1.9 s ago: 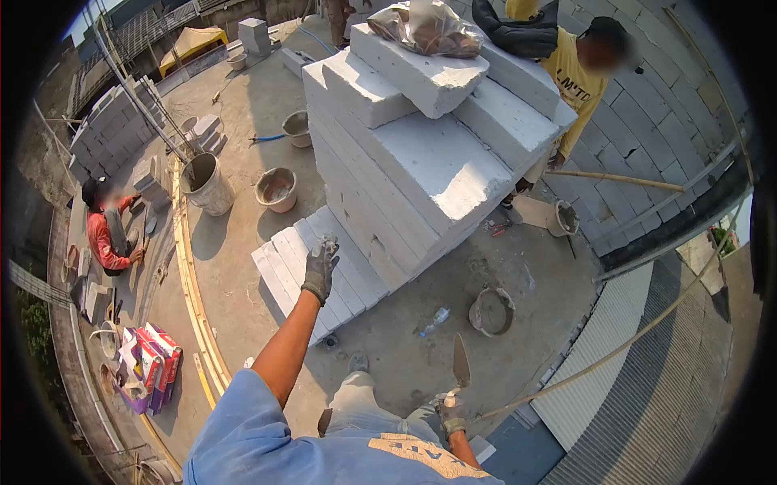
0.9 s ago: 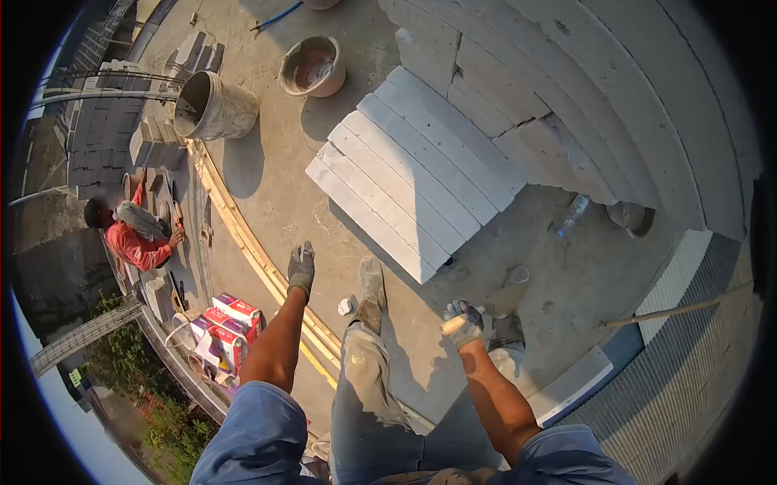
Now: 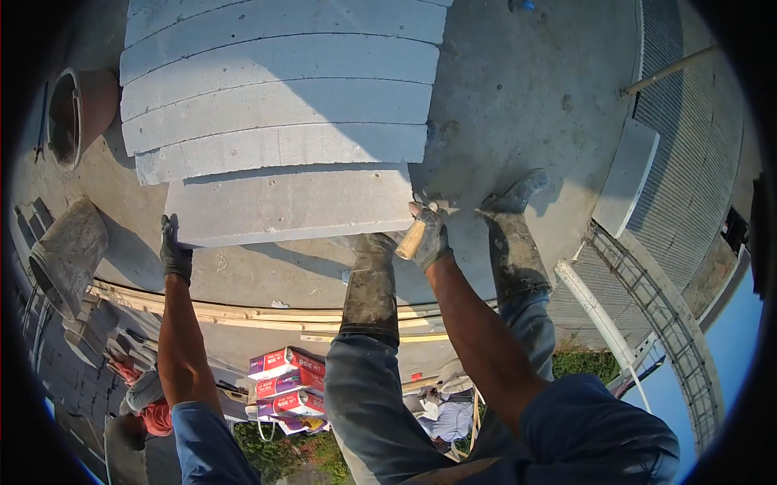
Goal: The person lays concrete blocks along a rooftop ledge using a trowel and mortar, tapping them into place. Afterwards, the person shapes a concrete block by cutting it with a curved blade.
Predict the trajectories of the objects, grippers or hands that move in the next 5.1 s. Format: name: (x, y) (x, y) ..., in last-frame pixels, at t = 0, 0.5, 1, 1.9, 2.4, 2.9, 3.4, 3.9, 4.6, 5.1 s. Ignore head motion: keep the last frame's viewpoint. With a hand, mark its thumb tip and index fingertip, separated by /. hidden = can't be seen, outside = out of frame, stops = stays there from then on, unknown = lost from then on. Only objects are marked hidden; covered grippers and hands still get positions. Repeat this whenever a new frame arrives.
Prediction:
steel trowel with wooden handle: (435, 210) (488, 185) (660, 258) (700, 265) (691, 183) (672, 152) (670, 149) (683, 161) (652, 177) (601, 136)
long white concrete block: (291, 206) (344, 243) (632, 263) (730, 175) (704, 117) (680, 82) (674, 80) (685, 96) (701, 128) (662, 100)
left hand: (168, 224)/(168, 214) (183, 288)/(200, 274) (608, 336)/(565, 299) unknown
right hand: (415, 207)/(410, 202) (462, 211)/(455, 211) (651, 269)/(648, 263) (703, 247)/(697, 242) (696, 163)/(692, 160) (674, 128)/(668, 128) (671, 128)/(667, 127) (684, 138)/(681, 138) (658, 153)/(655, 145) (622, 110)/(613, 100)

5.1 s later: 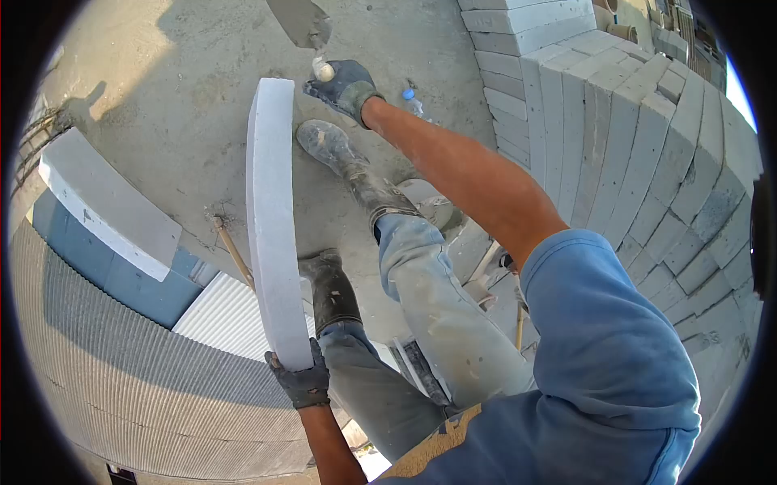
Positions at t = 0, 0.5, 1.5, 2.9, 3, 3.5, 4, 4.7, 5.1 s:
steel trowel with wooden handle: (306, 29) (455, 252) (438, 250) (193, 241) (193, 248) (184, 254) (176, 244) (210, 139) (208, 126)
long white concrete block: (274, 224) (279, 219) (286, 220) (307, 249) (304, 252) (304, 240) (299, 242) (292, 246) (299, 243)
left hand: (310, 345)/(288, 344) (338, 348)/(314, 339) (346, 333)/(327, 332) (340, 311)/(352, 296) (335, 313)/(350, 297) (340, 311)/(352, 297) (329, 313)/(349, 301) (336, 310)/(350, 295) (342, 308)/(359, 292)
right hand: (312, 91)/(326, 87) (469, 280)/(477, 274) (451, 272)/(449, 270) (195, 232)/(201, 231) (194, 241)/(201, 238) (179, 250)/(189, 245) (172, 240)/(177, 234) (229, 151)/(233, 141) (216, 145)/(222, 122)

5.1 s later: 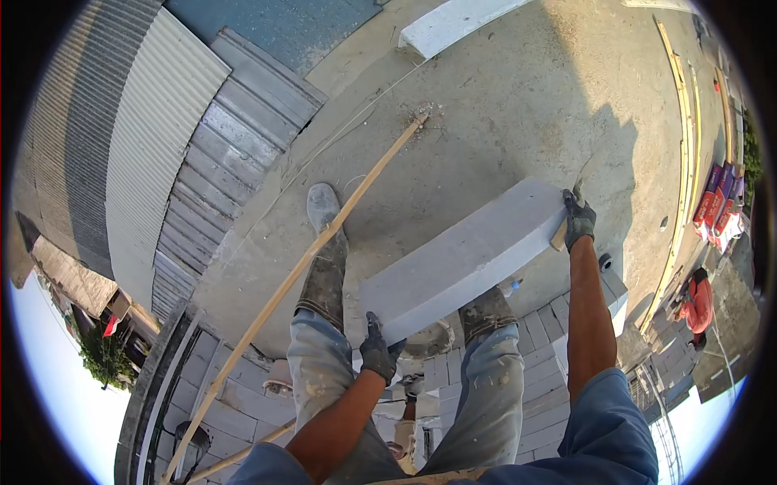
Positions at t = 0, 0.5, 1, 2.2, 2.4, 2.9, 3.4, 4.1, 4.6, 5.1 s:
steel trowel with wooden handle: (578, 188) hidden outside (391, 8) (388, 10) (387, 15) (379, 23) (421, 61) (324, 4) (365, 40)
long white concrete block: (464, 261) (532, 207) (219, 168) (290, 144) (291, 145) (291, 140) (317, 144) (318, 137) (321, 135) (314, 141)
left hand: (369, 313)/(382, 320) (279, 284)/(331, 283) (155, 256)/(176, 249) (218, 220)/(240, 224) (224, 220)/(245, 225) (222, 211)/(244, 215) (226, 210)/(246, 217) (223, 205)/(246, 219) (233, 206)/(243, 218) (234, 206)/(241, 221)

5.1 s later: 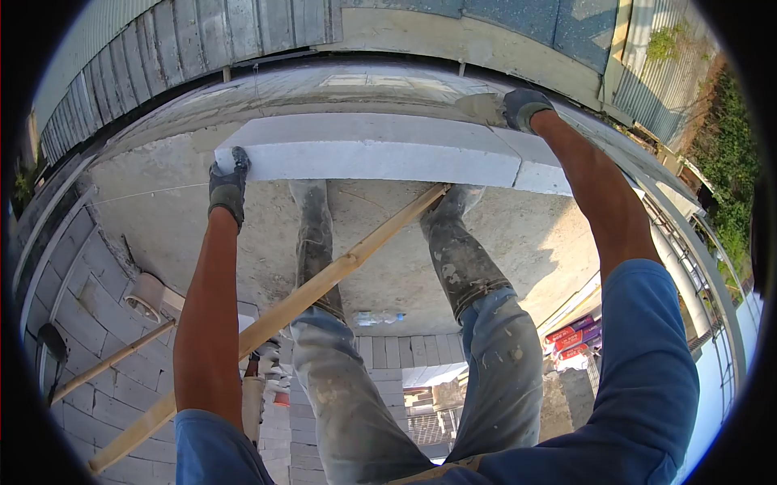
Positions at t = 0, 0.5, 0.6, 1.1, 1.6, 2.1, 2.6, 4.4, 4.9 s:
steel trowel with wooden handle: (486, 110) (452, 109) (438, 107) (334, 93) (490, 196) (433, 289) (438, 284) hidden hidden
long white concrete block: (370, 148) (364, 145) (364, 143) (342, 148) (362, 151) (384, 138) (393, 152) hidden hidden
left hand: (241, 148)/(229, 159) (242, 147)/(226, 159) (238, 143)/(227, 157) (220, 150)/(207, 164) (279, 152)/(279, 123) (265, 145)/(267, 131) (341, 152)/(351, 117) unknown
right hand: (511, 112)/(515, 110) (483, 110)/(487, 107) (469, 108)/(474, 104) (379, 95)/(378, 93) (504, 247)/(498, 233) (438, 311)/(425, 300) (427, 309)/(420, 299) unknown

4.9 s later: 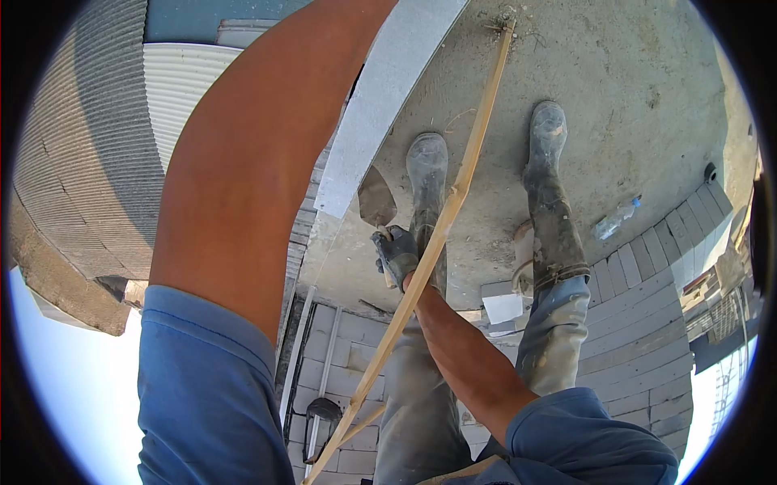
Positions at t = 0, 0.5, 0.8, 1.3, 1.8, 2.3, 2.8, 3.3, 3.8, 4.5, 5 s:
steel trowel with wooden handle: hidden (382, 204) (387, 196) (413, 194) (548, 178) (595, 30) (570, 32) (564, 23) (563, 29) (560, 3) (636, 79)
long white concrete block: hidden (395, 86) (399, 69) (406, 74) (389, 67) (385, 68) (389, 67) (390, 69) (389, 69) (402, 76) (398, 78)

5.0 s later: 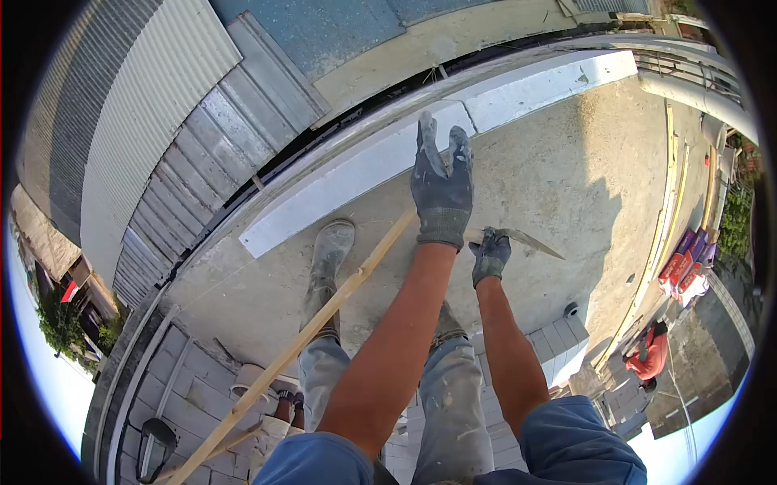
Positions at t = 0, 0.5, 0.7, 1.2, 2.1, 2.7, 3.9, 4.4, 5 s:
steel trowel with wooden handle: (515, 236) (524, 165) (428, 113) (335, 134) (352, 138) (351, 138) (346, 140) (345, 136) (351, 139)
left hand: (462, 149)/(432, 125) (260, 324)/(281, 313) (233, 287)/(274, 280) (238, 239)/(255, 224) (241, 242)/(255, 220) (242, 240)/(254, 220) (237, 256)/(250, 223) (243, 247)/(254, 223) (245, 246)/(251, 226)
right hand: (489, 228)/(490, 228) (507, 203)/(509, 192) (460, 161)/(458, 143) (366, 145)/(377, 134) (374, 151)/(387, 135) stops

